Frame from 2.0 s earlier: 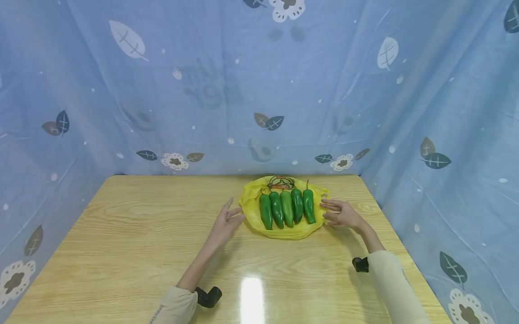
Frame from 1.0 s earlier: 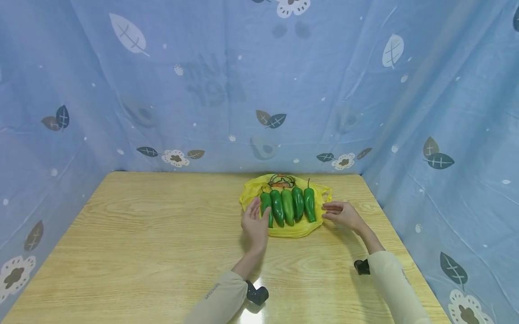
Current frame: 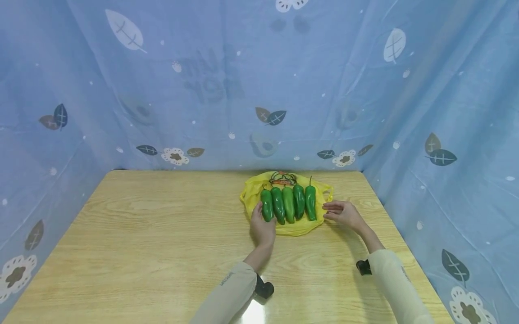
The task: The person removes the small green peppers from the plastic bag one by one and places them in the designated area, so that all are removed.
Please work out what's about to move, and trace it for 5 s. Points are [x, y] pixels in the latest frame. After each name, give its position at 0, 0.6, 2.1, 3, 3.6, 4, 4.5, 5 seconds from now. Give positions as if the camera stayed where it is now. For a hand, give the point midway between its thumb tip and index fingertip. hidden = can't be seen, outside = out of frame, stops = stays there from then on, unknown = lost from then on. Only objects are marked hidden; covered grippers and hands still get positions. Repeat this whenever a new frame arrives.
slender green pepper: [267, 206] [268, 205] [269, 202] [253, 190] [236, 188] [227, 187] [218, 184] [220, 178]
left hand: [269, 211] [271, 214] [271, 207] [255, 196] [238, 194] [229, 193] [220, 190] [222, 183]

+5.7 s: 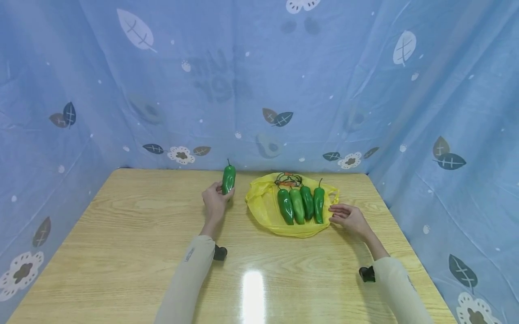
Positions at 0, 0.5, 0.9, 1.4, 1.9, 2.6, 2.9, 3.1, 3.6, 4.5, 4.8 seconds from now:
slender green pepper: [229, 180] [230, 190] stops
left hand: [230, 187] [230, 196] [231, 198] [231, 198] [225, 188] [235, 190] [246, 192] [254, 195] [281, 202] [291, 209] [291, 212]

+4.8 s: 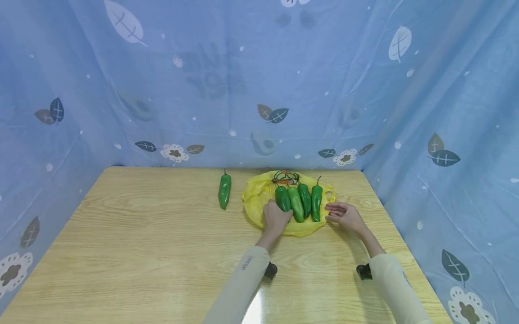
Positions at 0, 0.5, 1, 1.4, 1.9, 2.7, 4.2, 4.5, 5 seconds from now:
glossy dark green pepper: [283, 201] [283, 197] [286, 189] [277, 182] [250, 174] [207, 172] [209, 185] stops
left hand: [287, 210] [287, 202] [288, 195] [278, 188] [250, 180] [207, 179] [209, 190] [210, 192] [211, 194]

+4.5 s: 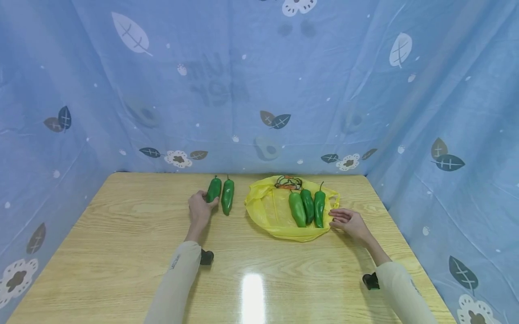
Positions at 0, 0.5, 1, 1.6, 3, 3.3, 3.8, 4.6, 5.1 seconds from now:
left hand: [213, 197] [214, 199] [213, 200] [210, 201] [248, 197] [262, 198] [286, 200] [298, 206] [303, 211]

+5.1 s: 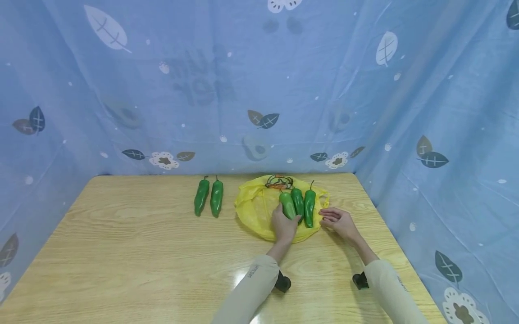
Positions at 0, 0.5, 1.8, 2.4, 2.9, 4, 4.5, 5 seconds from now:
light green pepper: [288, 207] [282, 205] [267, 188] [245, 181] [216, 180] [170, 194] [173, 198] [177, 199]
left hand: [293, 210] [284, 210] [267, 192] [244, 186] [216, 185] [167, 201] [170, 207] [173, 208]

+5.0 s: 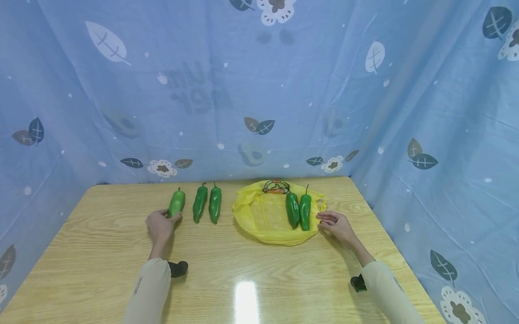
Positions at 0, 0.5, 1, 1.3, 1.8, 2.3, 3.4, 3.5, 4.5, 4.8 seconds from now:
left hand: [173, 214] [176, 214] [176, 212] [176, 212] [174, 205] [219, 194] [270, 198] [274, 199] [293, 212] [298, 213]

